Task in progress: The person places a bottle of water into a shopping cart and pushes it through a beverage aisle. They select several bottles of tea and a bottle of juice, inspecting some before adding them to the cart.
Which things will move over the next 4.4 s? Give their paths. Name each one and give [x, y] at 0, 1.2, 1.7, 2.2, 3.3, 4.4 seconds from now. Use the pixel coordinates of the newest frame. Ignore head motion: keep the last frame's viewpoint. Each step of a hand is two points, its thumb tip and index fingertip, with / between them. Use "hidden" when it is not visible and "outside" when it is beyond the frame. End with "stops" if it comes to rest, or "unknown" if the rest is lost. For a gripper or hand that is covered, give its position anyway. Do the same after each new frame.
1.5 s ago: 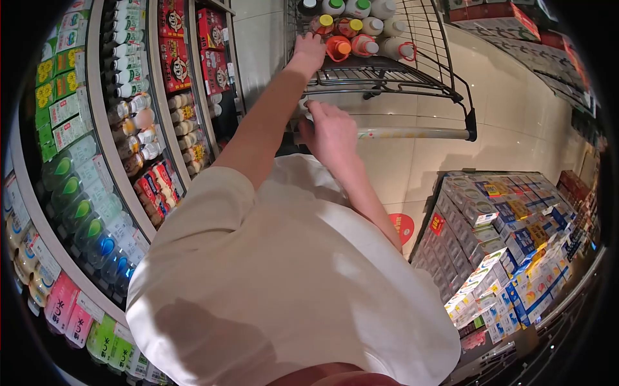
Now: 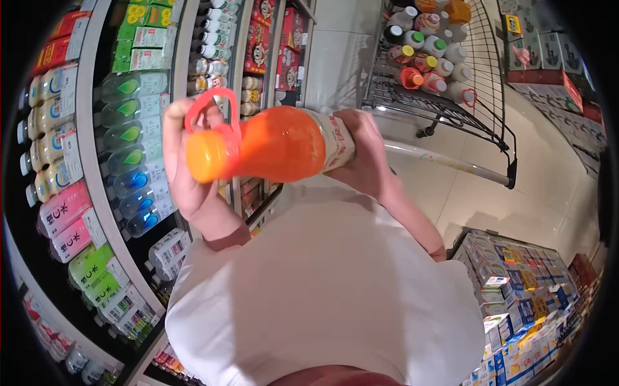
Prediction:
orange juice bottle with red carry loop: [276, 145] [290, 134] [299, 127] [290, 107] [284, 99] [284, 99]
left hand: [181, 137]/[193, 117] [279, 138]/[263, 138] [289, 126]/[293, 133] [282, 110]/[285, 113] [319, 96]/[315, 99] [378, 115]/[372, 99]
right hand: [324, 159]/[335, 116] [389, 126]/[401, 104] [415, 121]/[425, 112] [425, 134]/[427, 137] [417, 130]/[419, 132] [411, 83]/[417, 70]

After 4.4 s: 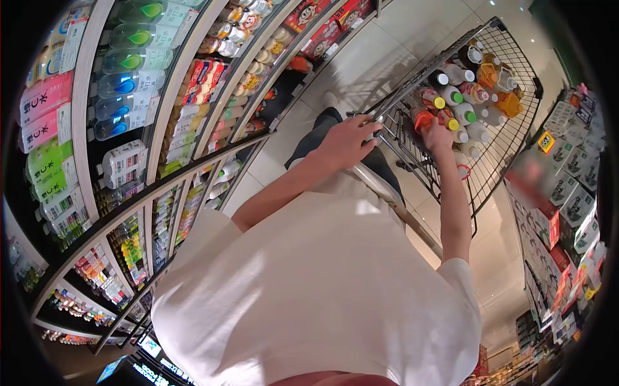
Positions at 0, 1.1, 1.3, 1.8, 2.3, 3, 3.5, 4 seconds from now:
orange juice bottle with red carry loop: [424, 121] [298, 124] [294, 110] [292, 113] [291, 88] [289, 83] [290, 75] [292, 72]
left hand: [374, 143]/[378, 126] [268, 125]/[277, 119] [269, 115]/[274, 114] [289, 112]/[286, 116] [282, 94]/[283, 95] [283, 87]/[276, 90] [282, 75]/[274, 80] [314, 103]/[304, 94]
right hand: [421, 127]/[434, 120] [295, 149]/[294, 115] [314, 131]/[323, 94] [403, 177]/[426, 176] [408, 184]/[421, 180] [416, 200]/[432, 194] [418, 199]/[435, 192] [417, 192]/[429, 186]

